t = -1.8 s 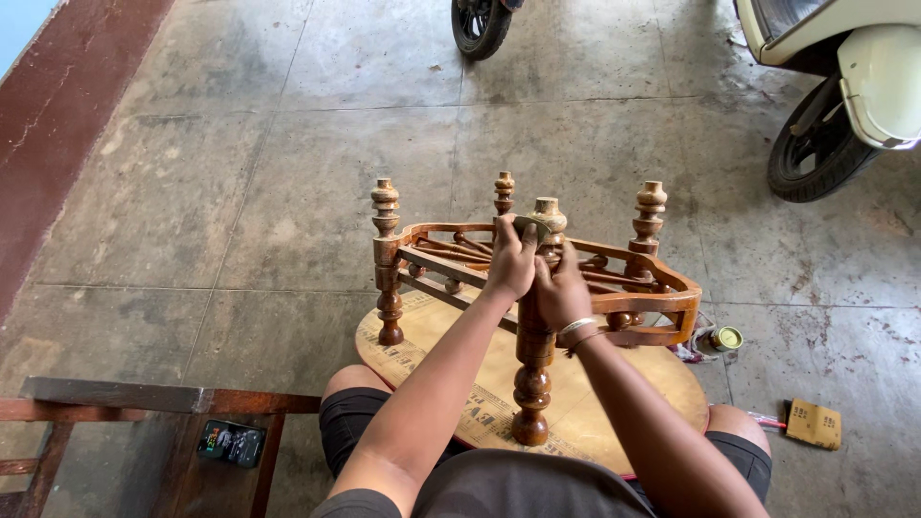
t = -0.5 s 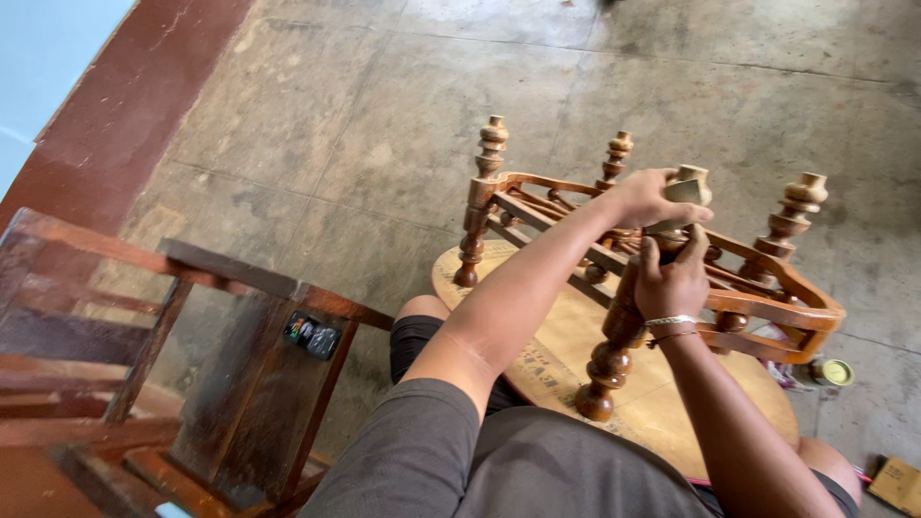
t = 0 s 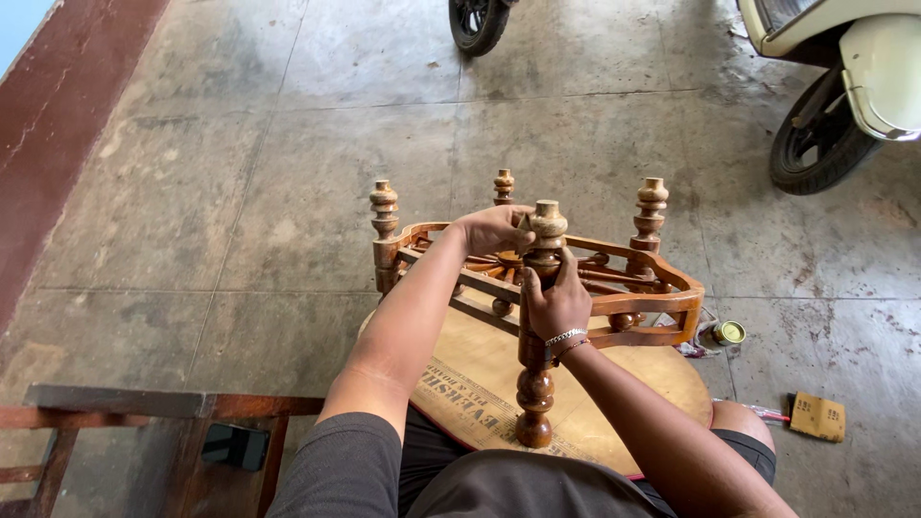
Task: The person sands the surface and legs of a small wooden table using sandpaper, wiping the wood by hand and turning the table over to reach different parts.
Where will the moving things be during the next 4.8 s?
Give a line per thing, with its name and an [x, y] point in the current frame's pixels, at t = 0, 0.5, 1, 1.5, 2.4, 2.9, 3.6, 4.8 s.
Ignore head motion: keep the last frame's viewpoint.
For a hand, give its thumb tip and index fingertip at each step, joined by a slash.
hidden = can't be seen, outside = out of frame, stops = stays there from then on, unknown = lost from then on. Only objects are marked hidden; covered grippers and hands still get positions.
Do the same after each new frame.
small oval wooden table: [530, 314] [529, 311] [527, 325] [526, 317] [545, 328] [548, 323] [527, 331] [486, 317]
small folded piece of sandpaper: [524, 223] [531, 221] hidden hidden hidden [531, 234] [502, 263] [536, 249]
left hand: [536, 240]/[554, 227] [564, 234]/[552, 229] [540, 249]/[556, 233] [535, 245]/[560, 210] [537, 258]/[566, 213] [561, 247]/[550, 226] [497, 258]/[497, 255] [557, 279]/[528, 259]
right hand: [526, 270]/[561, 244] [519, 270]/[562, 250] [517, 279]/[563, 267] [511, 285]/[549, 268] [522, 289]/[557, 283] [525, 287]/[560, 281] [533, 304]/[570, 277] [540, 251]/[529, 244]

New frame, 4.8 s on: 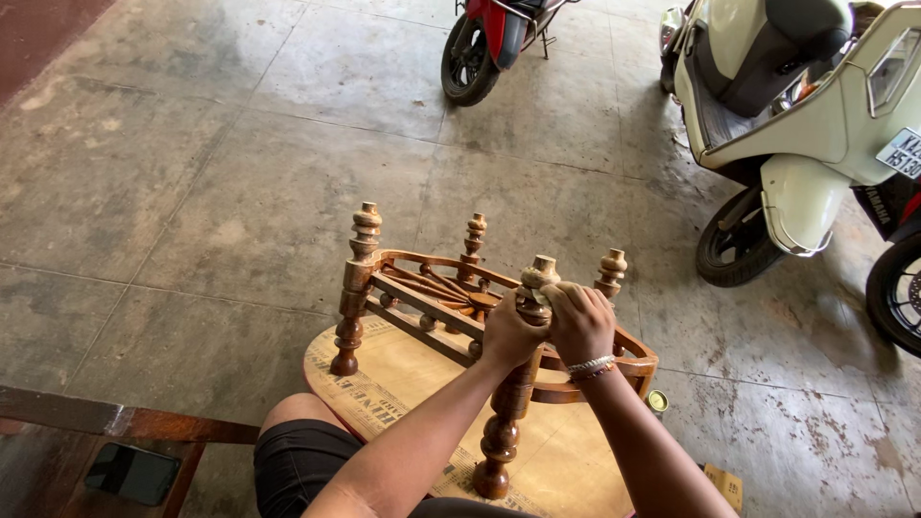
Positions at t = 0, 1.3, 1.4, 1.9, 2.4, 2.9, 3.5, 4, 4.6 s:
small oval wooden table: [482, 353] [507, 365] [511, 368] [527, 374] [525, 375] [526, 371] [520, 364] stops
small folded piece of sandpaper: [551, 295] [577, 313] [559, 300] [555, 297] [574, 285] [566, 297] [553, 273] [570, 281] [563, 277]
left hand: [558, 327]/[530, 303] [561, 328]/[540, 306] [560, 325]/[537, 306] [564, 331]/[541, 313] [554, 325]/[531, 307] [556, 326]/[525, 303] [544, 336]/[512, 282] [550, 333]/[499, 273] [547, 335]/[496, 277]
right hand: [554, 298]/[546, 290] [574, 306]/[578, 306] [550, 306]/[561, 302] [557, 293]/[555, 304] [574, 280]/[575, 287] [572, 291]/[551, 285] [581, 257]/[526, 271] [625, 273]/[550, 268] [624, 269]/[538, 263]

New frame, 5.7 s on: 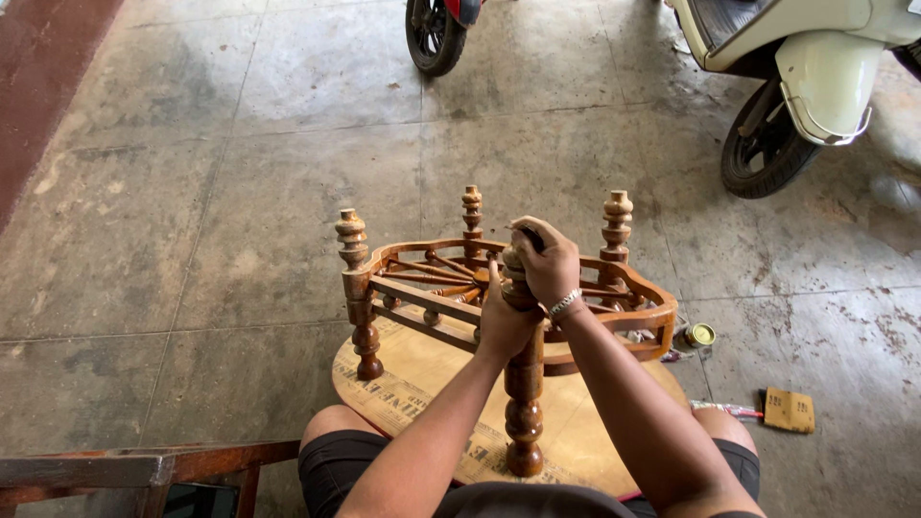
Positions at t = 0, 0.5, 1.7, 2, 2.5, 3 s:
small oval wooden table: [507, 331] [503, 342] [488, 302] [484, 296] [473, 300] [462, 285]
small folded piece of sandpaper: [531, 237] [675, 377] hidden hidden hidden hidden
left hand: [544, 305]/[505, 261] [504, 353]/[491, 335] [430, 293]/[414, 310] [431, 308]/[430, 316] [516, 393]/[497, 364] [519, 374]/[514, 354]
right hand: [517, 234]/[517, 226] [651, 368]/[658, 374] [638, 297]/[642, 301] [623, 296]/[626, 298] [601, 329]/[609, 317] [580, 314]/[603, 330]

